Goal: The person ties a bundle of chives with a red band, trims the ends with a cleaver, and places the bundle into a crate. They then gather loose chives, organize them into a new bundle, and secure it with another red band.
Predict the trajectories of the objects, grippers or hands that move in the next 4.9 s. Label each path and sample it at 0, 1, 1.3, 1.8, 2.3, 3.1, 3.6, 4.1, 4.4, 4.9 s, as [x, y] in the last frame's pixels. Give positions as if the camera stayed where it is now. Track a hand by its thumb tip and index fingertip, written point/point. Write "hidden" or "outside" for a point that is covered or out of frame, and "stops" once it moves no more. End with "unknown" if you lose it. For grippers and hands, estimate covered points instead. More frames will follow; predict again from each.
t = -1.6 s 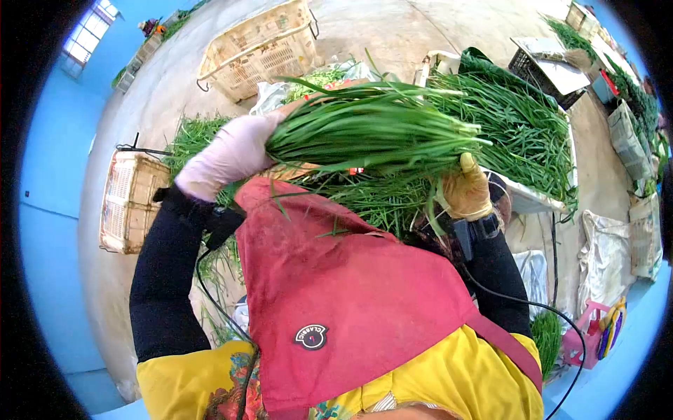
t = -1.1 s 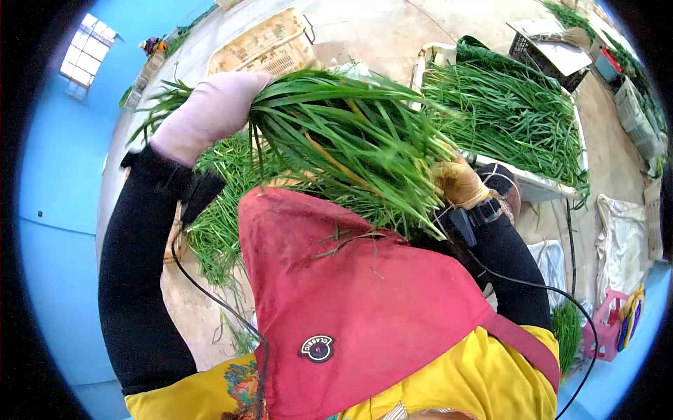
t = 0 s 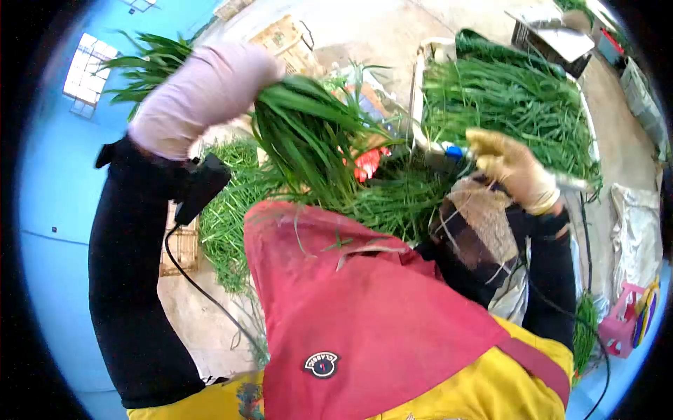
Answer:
large bunch of green chives: [300, 131] [296, 213] [284, 221] [278, 232] [289, 225] [289, 217] stops
left hand: [256, 76]/[257, 74] [227, 242]/[236, 221] [233, 249]/[235, 233] [237, 255]/[239, 241] [256, 272]/[255, 254] [263, 269]/[259, 255] [272, 269]/[266, 252] stops
right hand: [482, 154]/[472, 129] [380, 179]/[382, 180] [375, 152]/[377, 159] [292, 208]/[304, 200] [394, 183]/[400, 177] [352, 189]/[353, 191] [334, 220]/[345, 194] [353, 178]/[353, 178] [363, 183]/[376, 163] [395, 189]/[398, 183]

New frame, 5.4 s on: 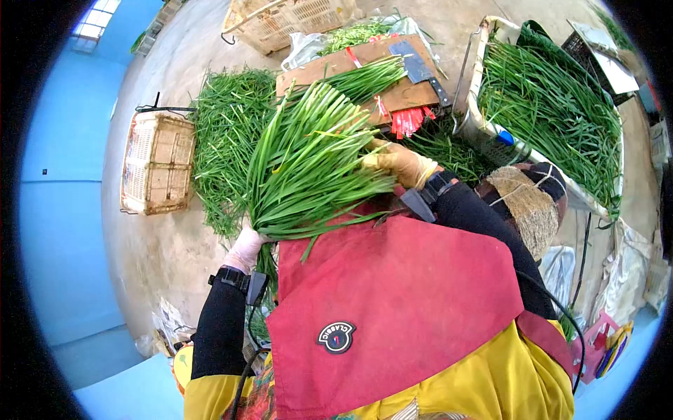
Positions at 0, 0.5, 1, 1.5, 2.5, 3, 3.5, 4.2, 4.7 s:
left hand: [278, 225]/[278, 208] [279, 219]/[282, 207] [280, 221]/[282, 206] [281, 219]/[280, 203] [275, 221]/[272, 198] [274, 216]/[271, 196] stops
right hand: [363, 159]/[345, 147] [428, 125]/[418, 127] [372, 167]/[371, 145] [447, 158]/[445, 148] [338, 152]/[349, 149] [387, 122]/[382, 112] [338, 180]/[333, 171] [375, 134]/[381, 127] [427, 151]/[431, 144]

